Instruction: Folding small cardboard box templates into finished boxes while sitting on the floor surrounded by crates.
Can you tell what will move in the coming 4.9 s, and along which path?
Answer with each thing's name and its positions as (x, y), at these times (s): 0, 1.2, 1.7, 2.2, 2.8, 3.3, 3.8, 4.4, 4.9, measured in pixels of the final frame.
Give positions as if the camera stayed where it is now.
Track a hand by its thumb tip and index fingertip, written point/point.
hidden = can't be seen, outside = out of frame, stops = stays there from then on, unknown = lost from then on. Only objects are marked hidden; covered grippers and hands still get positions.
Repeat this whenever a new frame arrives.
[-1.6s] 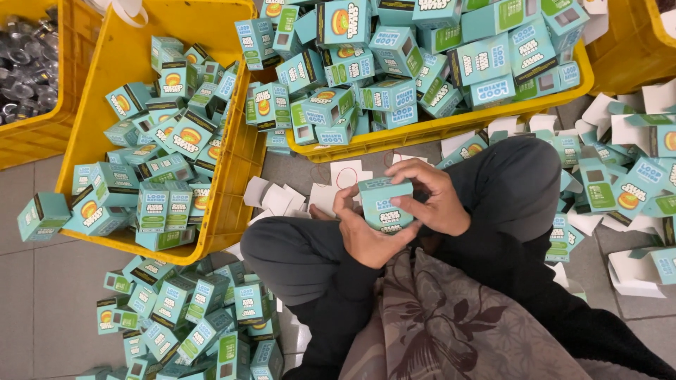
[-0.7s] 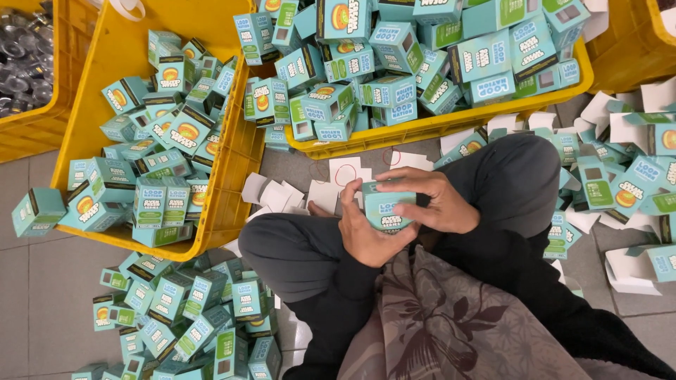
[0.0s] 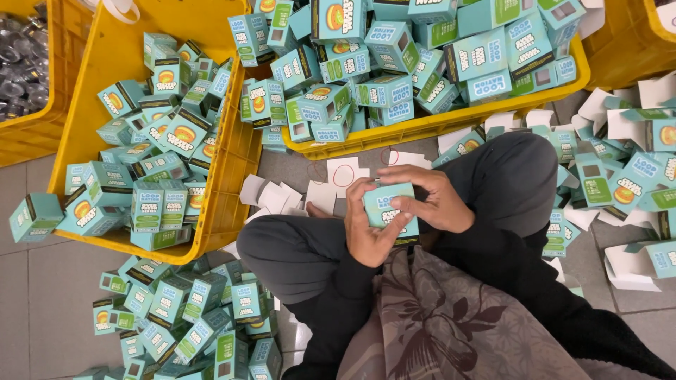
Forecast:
teal printed cardboard box: (391, 210) (389, 206) (394, 210) (382, 205) (379, 196) (382, 197) (391, 205) (388, 206) (147, 159)
left hand: (410, 211)/(375, 184) (406, 225)/(367, 179) (405, 224)/(376, 185) (396, 213)/(368, 183) (402, 204)/(358, 172) (411, 208)/(360, 167) (422, 211)/(391, 173) (421, 214)/(387, 177) (165, 160)/(156, 153)
right hand: (391, 201)/(383, 179) (390, 192)/(382, 178) (416, 177)/(398, 171) (396, 198)/(379, 181) (403, 200)/(385, 170) (401, 200)/(390, 179) (411, 202)/(408, 185) (416, 198)/(411, 187) (480, 187)/(475, 173)

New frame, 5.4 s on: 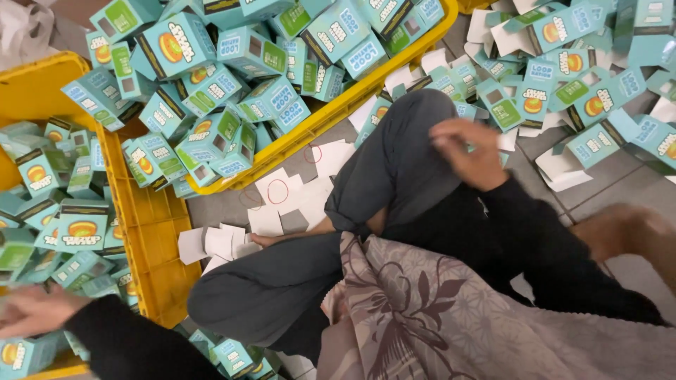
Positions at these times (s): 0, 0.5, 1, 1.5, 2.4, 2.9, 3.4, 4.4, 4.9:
teal printed cardboard box: (558, 30) (554, 21) (535, 26) (604, 32) (331, 175) (275, 246) (262, 236) (253, 206) (238, 235)
left hand: (12, 294)/outside (181, 251)/(159, 252) (209, 246)/(190, 243) (230, 253)/(212, 251) (336, 234)/(292, 211) (296, 235)/(276, 205) (264, 231)/(262, 228) (251, 197)/(234, 192) (293, 223)/(224, 201)
right hand: (441, 142)/(437, 133) (537, 36)/(563, 7) (522, 45)/(538, 38) (617, 28)/(617, 28) (385, 160)/(362, 154) (342, 217)/(331, 221) (311, 234)/(297, 207) (299, 221)/(276, 172) (289, 226)/(278, 176)

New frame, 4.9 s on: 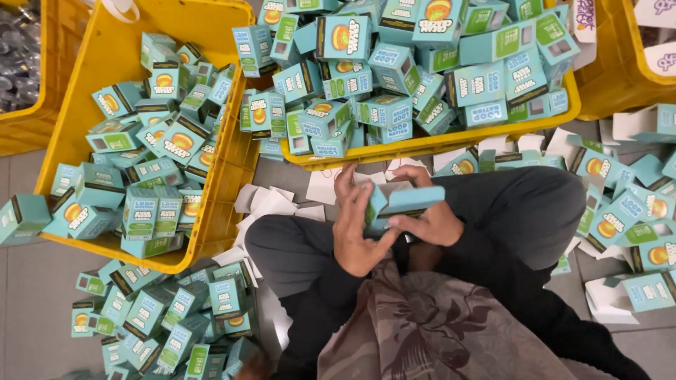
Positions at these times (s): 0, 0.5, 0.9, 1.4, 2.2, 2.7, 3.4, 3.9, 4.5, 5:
teal printed cardboard box: (396, 206) (407, 224) (414, 220) (391, 203) (378, 198) (379, 212) (375, 212) (372, 211) stops
left hand: (405, 218)/(367, 173) (418, 249)/(390, 216) (402, 227)/(408, 232) (399, 211)/(396, 199) (392, 214)/(399, 213) (409, 219)/(396, 168) (417, 196)/(393, 175) (416, 202)/(391, 179) (369, 195)/(393, 172) (359, 200)/(391, 172)
right hand: (389, 219)/(400, 173) (422, 239)/(411, 211) (441, 233)/(429, 230) (441, 225)/(423, 206) (429, 237)/(422, 197) (405, 258)/(408, 195) (415, 229)/(401, 201) (419, 217)/(413, 167) (395, 212)/(402, 167) (392, 215)/(399, 167)

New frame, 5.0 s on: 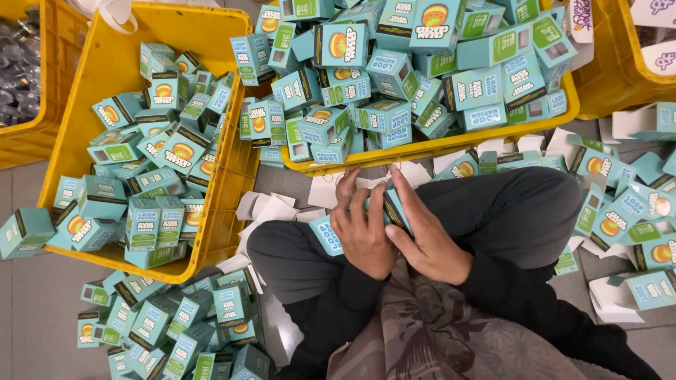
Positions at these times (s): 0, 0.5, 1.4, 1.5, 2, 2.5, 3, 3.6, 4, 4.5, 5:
teal printed cardboard box: (364, 221) (367, 217) (393, 216) (394, 217) (388, 219) (385, 199) (400, 225) (342, 228) (330, 231) (324, 231) (331, 230)
white cardboard insert: hidden hidden hidden hidden hidden hidden hidden hidden (408, 166) (412, 165) (497, 168)
left hand: (355, 209)/(386, 180) (390, 203)/(385, 171) (365, 193)/(362, 170) (368, 193)/(364, 171) (394, 207)/(354, 169) (397, 214)/(356, 180) (394, 255)/(382, 218) (354, 248)/(318, 235) (346, 248)/(306, 244) (341, 245)/(301, 245) (344, 245)/(307, 242)
right hand: (389, 223)/(393, 175) (386, 230)/(394, 175) (422, 249)/(396, 191) (426, 239)/(397, 191) (402, 248)/(393, 188) (386, 233)/(409, 168) (419, 251)/(416, 203) (406, 181)/(404, 174) (396, 187)/(399, 176) (394, 170)/(391, 167) (510, 147)/(509, 124)

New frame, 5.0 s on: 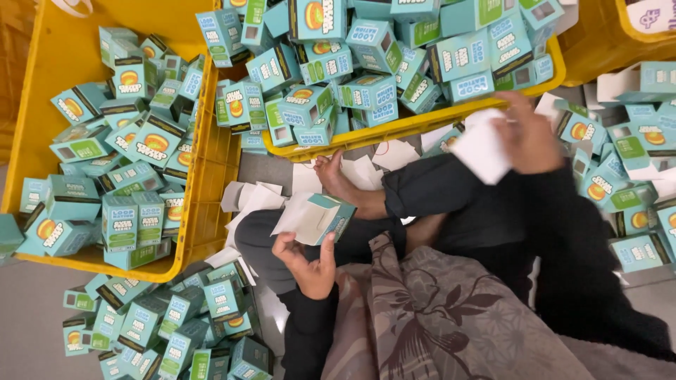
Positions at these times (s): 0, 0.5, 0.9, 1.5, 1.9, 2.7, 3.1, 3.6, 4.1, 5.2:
teal printed cardboard box: (319, 220) (346, 224) (375, 231) (412, 242) (388, 234) (370, 207) (369, 229) (393, 290) (391, 275) (371, 237)
white cardboard insert: (483, 146) (523, 174) (517, 173) (424, 207) (399, 212) hidden hidden hidden hidden hidden
left hand: (334, 234)/(295, 234) (349, 236)/(314, 230) (377, 232)/(342, 227) (400, 221)/(383, 218) (376, 204)/(376, 210) (374, 201)/(381, 208) (373, 213)/(355, 204) (382, 254)/(363, 223) (378, 239)/(358, 207) (398, 228)/(332, 189)
right hand: (495, 123)/(493, 100) (519, 185)/(528, 151) (515, 192)/(539, 154) (430, 220)/(415, 206) (405, 203)/(391, 193) (390, 189)/(401, 209) (385, 203)/(366, 196) (404, 238)/(392, 213) (389, 233)/(395, 225) (383, 202)/(374, 193)

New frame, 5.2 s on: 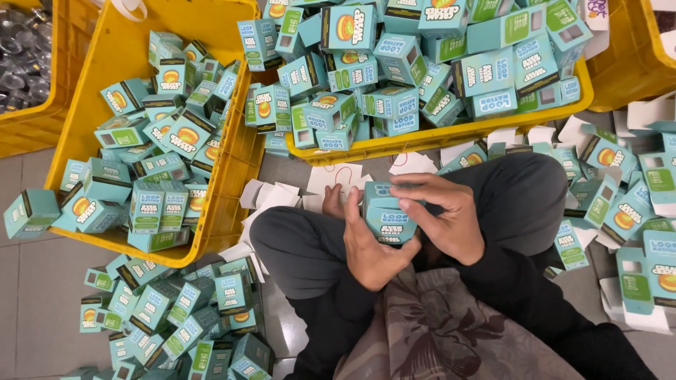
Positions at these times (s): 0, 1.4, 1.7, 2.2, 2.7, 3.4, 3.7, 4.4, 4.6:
teal printed cardboard box: (390, 213) (379, 221) (334, 213) (110, 98) stops
left hand: (413, 231)/(352, 186) (412, 234)/(370, 192) (366, 219)/(317, 184) (109, 111)/(65, 137) (323, 167)/(310, 154) (338, 184)/(326, 175) (340, 184)/(329, 174) (361, 188)/(351, 171) (363, 190)/(354, 174)
right hand: (400, 201)/(393, 192) (393, 212)/(393, 204) (400, 217)/(404, 181) (415, 227)/(408, 204) (425, 175)/(427, 171) (453, 151)/(457, 151) (438, 155)/(439, 161) (418, 162)/(409, 159) (433, 154)/(431, 161)

